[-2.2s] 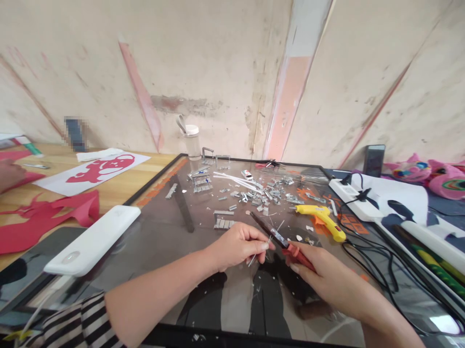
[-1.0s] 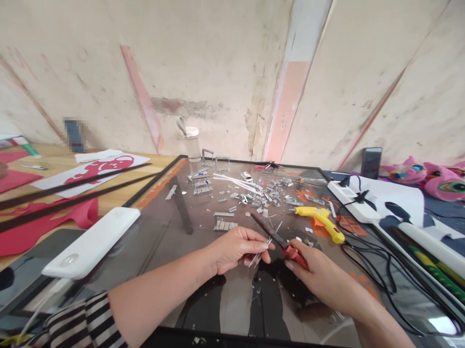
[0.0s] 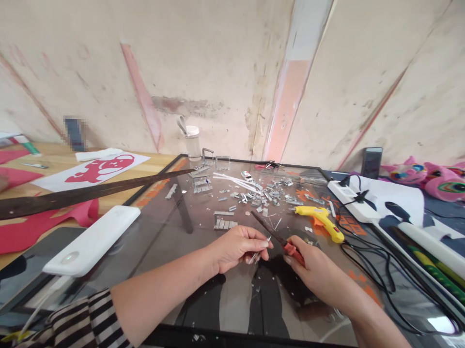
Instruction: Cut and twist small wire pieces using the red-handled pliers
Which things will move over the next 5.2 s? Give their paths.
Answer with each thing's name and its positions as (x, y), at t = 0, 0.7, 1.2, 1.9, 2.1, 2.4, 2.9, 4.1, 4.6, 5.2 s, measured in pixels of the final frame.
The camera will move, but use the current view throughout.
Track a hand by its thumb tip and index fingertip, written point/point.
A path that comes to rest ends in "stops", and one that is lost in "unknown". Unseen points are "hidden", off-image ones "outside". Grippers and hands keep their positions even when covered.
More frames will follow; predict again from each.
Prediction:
red-handled pliers: (288, 247) (286, 243) (286, 243) (286, 240) (285, 242) (286, 242) (285, 242) (289, 241) (309, 225) (302, 227)
left hand: (272, 244)/(271, 248) (275, 242)/(271, 246) (275, 244)/(271, 247) (277, 244)/(273, 247) (275, 242)/(271, 246) (274, 243)/(271, 246) (275, 243)/(270, 247) (275, 243)/(272, 248) (275, 248)/(272, 253) (264, 237)/(266, 240)
right hand: (290, 256)/(290, 258) (285, 250)/(284, 254) (282, 253)/(282, 257) (291, 246)/(287, 247) (285, 249)/(284, 252) (290, 248)/(287, 251) (287, 248)/(284, 251) (284, 249)/(283, 253) (304, 228)/(305, 227) (308, 235)/(304, 231)

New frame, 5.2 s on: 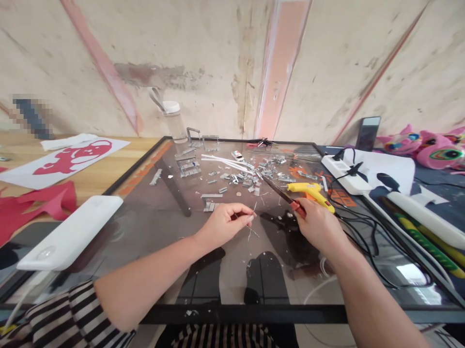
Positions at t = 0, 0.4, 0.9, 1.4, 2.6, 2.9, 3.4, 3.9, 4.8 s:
red-handled pliers: (293, 204) (308, 196) (315, 214) (297, 200) (307, 235) (309, 239) (309, 239) (307, 238) (303, 236)
right hand: (298, 212)/(295, 208) (304, 204)/(306, 199) (314, 223)/(319, 218) (302, 204)/(306, 201) (309, 244)/(307, 226) (305, 217)/(304, 207) (292, 216)/(287, 211) (251, 201)/(247, 203) (305, 240)/(297, 226)

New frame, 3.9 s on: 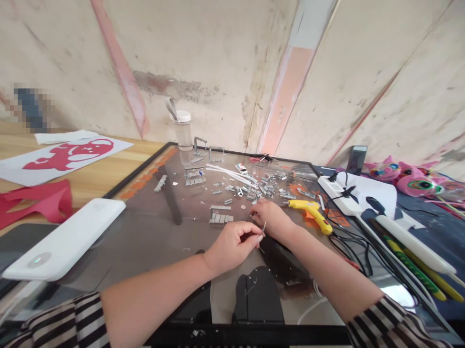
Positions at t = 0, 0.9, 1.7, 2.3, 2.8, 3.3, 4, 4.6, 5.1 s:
red-handled pliers: (309, 255) (306, 253) (315, 234) stops
bunch of thin wire pieces: (262, 233) (259, 230) (261, 232) (259, 232) (262, 232) (267, 229) (269, 226) (278, 227) (274, 226)
left hand: (260, 237)/(263, 243) (258, 233)/(262, 239) (259, 234)/(263, 241) (259, 233)/(262, 239) (265, 233)/(265, 238) (279, 223)/(275, 225) (275, 225)/(274, 231) (270, 220)/(271, 225) (275, 223)/(277, 221)
right hand: (256, 215)/(251, 216) (308, 256)/(300, 243) (277, 197)/(278, 200) (294, 189)/(291, 190) (322, 217)/(323, 216) (291, 202)/(288, 209) (272, 218)/(271, 220) (285, 212)/(286, 218) (280, 217)/(282, 221)

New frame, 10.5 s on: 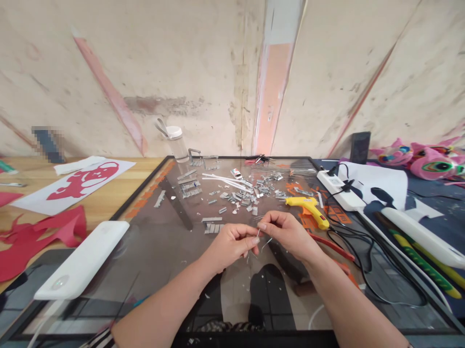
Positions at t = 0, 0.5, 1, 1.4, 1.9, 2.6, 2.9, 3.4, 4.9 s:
left hand: (261, 240)/(264, 239) (256, 235)/(260, 245) (257, 234)/(260, 239) (257, 235)/(260, 237) (255, 238)/(259, 238) (254, 233)/(260, 235) (256, 237)/(259, 239) (257, 233)/(257, 239) (259, 238)/(261, 237)

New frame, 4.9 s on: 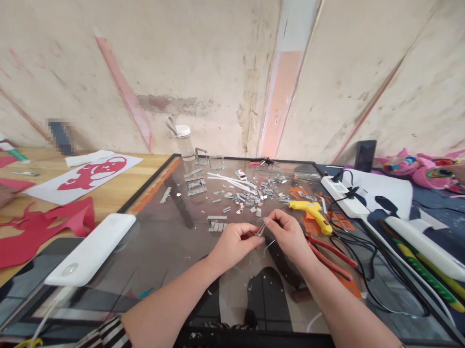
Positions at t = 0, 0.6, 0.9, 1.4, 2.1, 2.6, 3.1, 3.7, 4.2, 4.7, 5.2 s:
right hand: (265, 219)/(271, 229) (263, 219)/(268, 227) (265, 219)/(270, 226) (269, 216)/(261, 217) (265, 219)/(270, 228) (266, 220)/(268, 229) (266, 219)/(271, 230) (263, 220)/(270, 233) (264, 220)/(267, 232) (274, 213)/(267, 216) (261, 228)/(263, 230)

